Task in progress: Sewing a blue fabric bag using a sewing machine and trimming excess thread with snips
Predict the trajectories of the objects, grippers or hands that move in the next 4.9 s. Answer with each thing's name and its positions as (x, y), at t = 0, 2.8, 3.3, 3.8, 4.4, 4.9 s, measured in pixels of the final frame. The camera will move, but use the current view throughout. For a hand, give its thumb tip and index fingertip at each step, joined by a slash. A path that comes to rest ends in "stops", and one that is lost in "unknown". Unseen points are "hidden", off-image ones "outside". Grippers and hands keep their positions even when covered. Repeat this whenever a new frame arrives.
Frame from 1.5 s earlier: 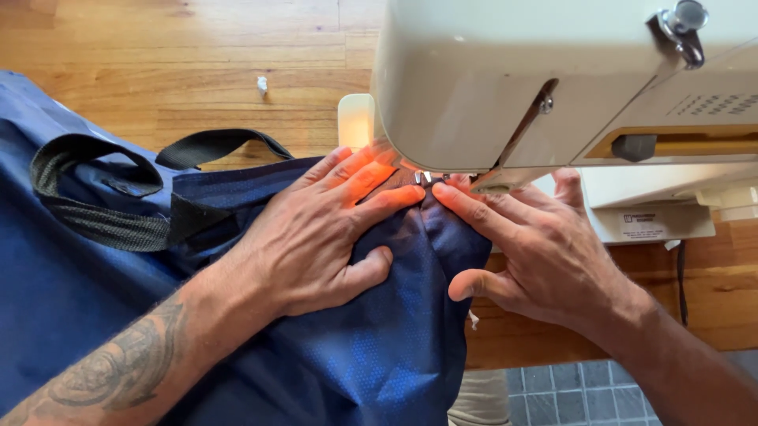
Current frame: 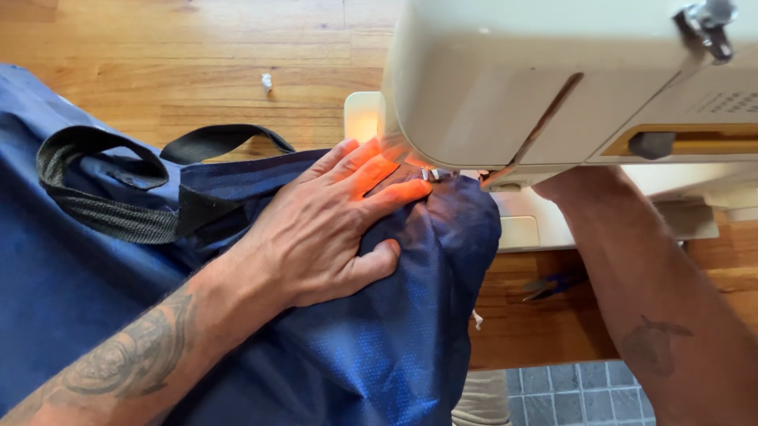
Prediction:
left hand: (389, 249)/(435, 187) (398, 248)/(441, 183) (401, 245)/(437, 183) (399, 249)/(444, 185) (401, 243)/(437, 182) (406, 256)/(427, 181)
right hand: (585, 217)/(585, 237) (514, 233)/(469, 199) (475, 229)/(450, 182) (476, 222)/(438, 170) (476, 222)/(445, 171) (473, 227)/(438, 171)

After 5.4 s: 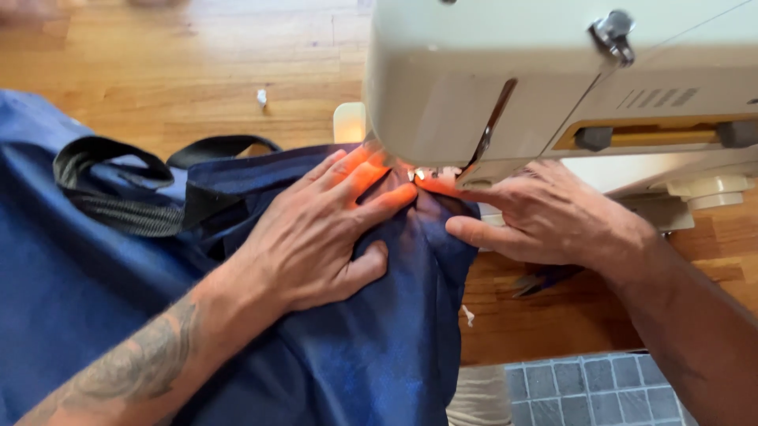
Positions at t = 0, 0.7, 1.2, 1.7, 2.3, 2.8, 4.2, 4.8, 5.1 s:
left hand: (381, 247)/(416, 186) (382, 240)/(415, 177) (385, 249)/(416, 182) (385, 249)/(402, 183) (385, 249)/(401, 180) (382, 246)/(404, 177) (382, 237)/(414, 158) (340, 13)/(459, 107) (352, 8)/outside
right hand: (455, 225)/(434, 185) (457, 182)/(484, 193) (430, 235)/(441, 192) (404, 267)/(421, 190) (395, 275)/(426, 192) (394, 294)/(423, 191) (388, 311)/(420, 194) (397, 305)/(423, 198) (398, 307)/(419, 197)

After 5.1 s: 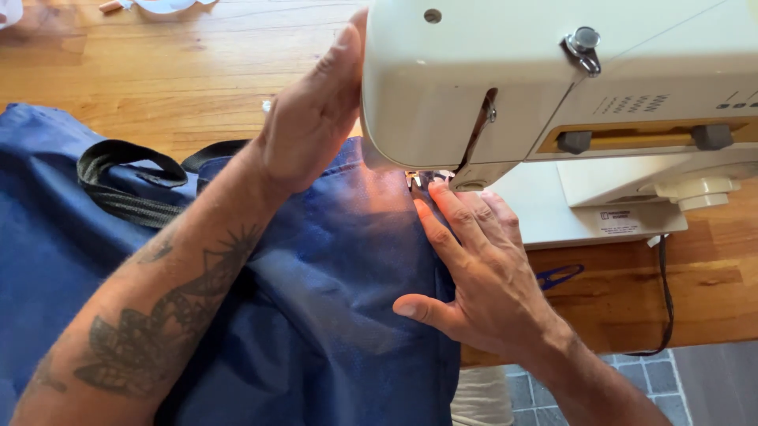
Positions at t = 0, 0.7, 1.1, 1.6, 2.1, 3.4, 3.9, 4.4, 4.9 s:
blue fabric bag with black handles: (249, 293) (247, 318) (230, 342) (239, 327) (238, 306) (238, 286) (224, 330) outside outside
blue-handled thread snips: (550, 279) (550, 279) (550, 279) (511, 255) (467, 228) (430, 216) (519, 273) hidden hidden
left hand: (352, 28)/(427, 10) (392, 212)/(354, 155) (381, 245)/(377, 233) (388, 231)/(399, 227) (393, 235)/(379, 251) (399, 252)/(369, 268) (393, 268)/(379, 274) (422, 403)/(399, 411) outside
right hand: (397, 308)/(418, 203) (388, 330)/(408, 231) (439, 344)/(429, 268) (536, 296)/(531, 281) (486, 224)/(448, 197) (450, 218)/(431, 199) (527, 280)/(520, 245) outside/(505, 307) outside/(545, 409)

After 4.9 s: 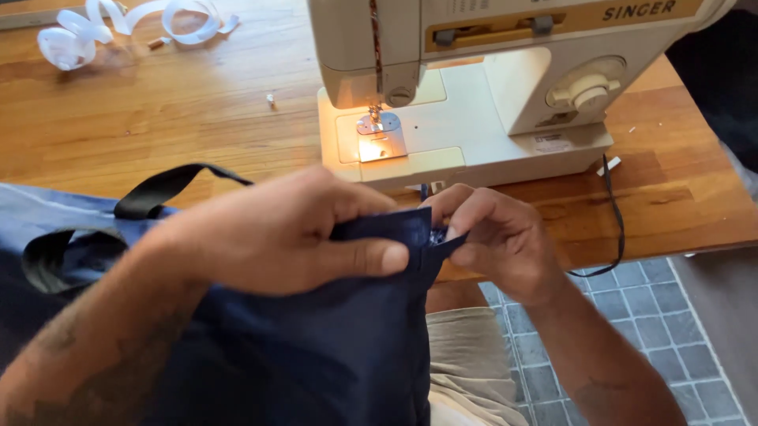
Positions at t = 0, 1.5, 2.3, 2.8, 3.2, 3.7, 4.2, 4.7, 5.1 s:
blue fabric bag with black handles: (225, 325) (212, 345) (242, 345) (228, 332) (266, 339) (283, 321) (282, 314) (255, 318) (251, 330)
left hand: (403, 264)/(394, 269) (347, 362)/(361, 360) (339, 354)/(338, 361) (344, 307)/(357, 297) (392, 303)/(396, 312) (424, 313)/(431, 304) (403, 307)/(436, 311) (397, 301)/(400, 297) (368, 299)/(368, 267)
right hand: (457, 254)/(455, 231) (369, 345)/(362, 314) (408, 338)/(407, 328) (426, 323)/(420, 299) (441, 303)/(430, 295) (459, 353)/(443, 348) (464, 360)/(455, 343) (396, 366)/(410, 335) (368, 363)/(390, 354)

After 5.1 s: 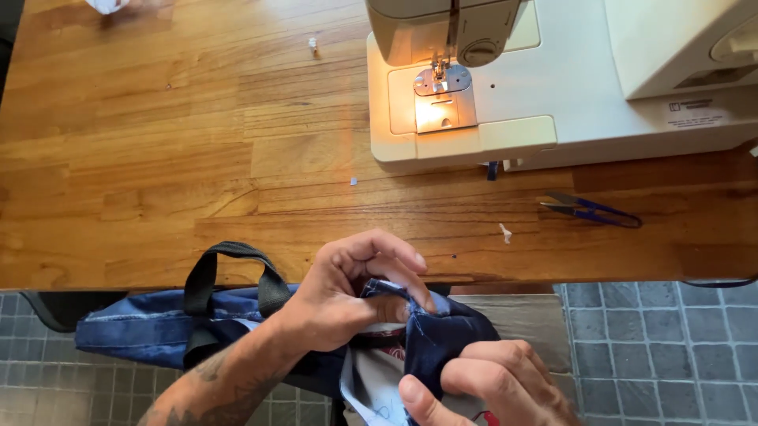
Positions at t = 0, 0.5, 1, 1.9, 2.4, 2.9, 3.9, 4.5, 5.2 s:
blue fabric bag with black handles: (284, 337) (270, 338) (232, 343) (241, 339) (246, 336) (240, 339) (228, 345) (207, 348) (201, 350)
blue-handled thread snips: (591, 211) (591, 211) (591, 211) (591, 211) (586, 202) (499, 330) (469, 328) (455, 318) (439, 365)
left hand: (416, 313)/(419, 272) (417, 337)/(413, 334) (434, 382)/(433, 309) (402, 341)/(418, 338) (387, 348)/(410, 339) (415, 369)/(431, 357) (379, 356)/(394, 362) (328, 371)/(366, 355) (332, 371)/(375, 354)
right hand: (412, 380)/(439, 378) (451, 367)/(432, 316) (430, 322)/(437, 312) (567, 253)/(584, 210) (596, 210)/(598, 207) (520, 357)/(478, 295) (454, 354)/(445, 339) (449, 349)/(429, 320) (425, 387)/(409, 359)

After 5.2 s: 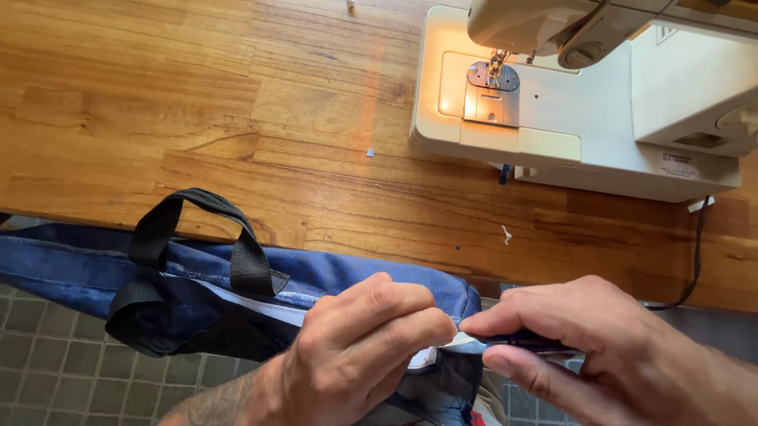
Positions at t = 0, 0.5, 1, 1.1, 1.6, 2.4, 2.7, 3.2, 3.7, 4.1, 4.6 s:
blue fabric bag with black handles: (243, 298) (239, 304) (261, 295) (264, 303) (277, 304) (244, 309) (254, 314) (275, 305) (296, 323) (318, 342) (290, 351)
blue-handled thread snips: (512, 343) (498, 357) (524, 328) (525, 334) (537, 299) (538, 236) (538, 236) (538, 236) hidden hidden hidden
left hand: (418, 337)/(448, 326) (424, 335)/(450, 326) (441, 372)/(448, 291) (466, 406)/(459, 300) (424, 304)/(444, 284) (423, 290)/(446, 256) (470, 306)/(473, 303) (485, 308)/(492, 300) (479, 308)/(479, 305) (398, 322)/(382, 274) (342, 389)/(320, 370)
right hand: (495, 364)/(465, 337) (486, 375)/(460, 354) (477, 362)/(489, 334) (484, 355)/(498, 344) (513, 300)/(524, 287) (473, 314)/(484, 310) (486, 312)/(492, 313) (533, 313)/(500, 304) (517, 299)/(477, 307) (474, 320)/(445, 327) (358, 279)/(317, 310)

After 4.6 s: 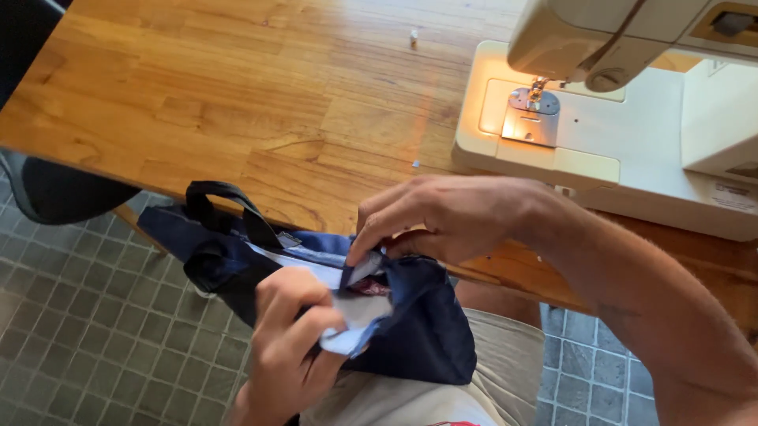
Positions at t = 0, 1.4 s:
left hand: (362, 334)/(347, 321) (340, 260)/(330, 292)
right hand: (388, 249)/(351, 267) (439, 229)/(438, 231)

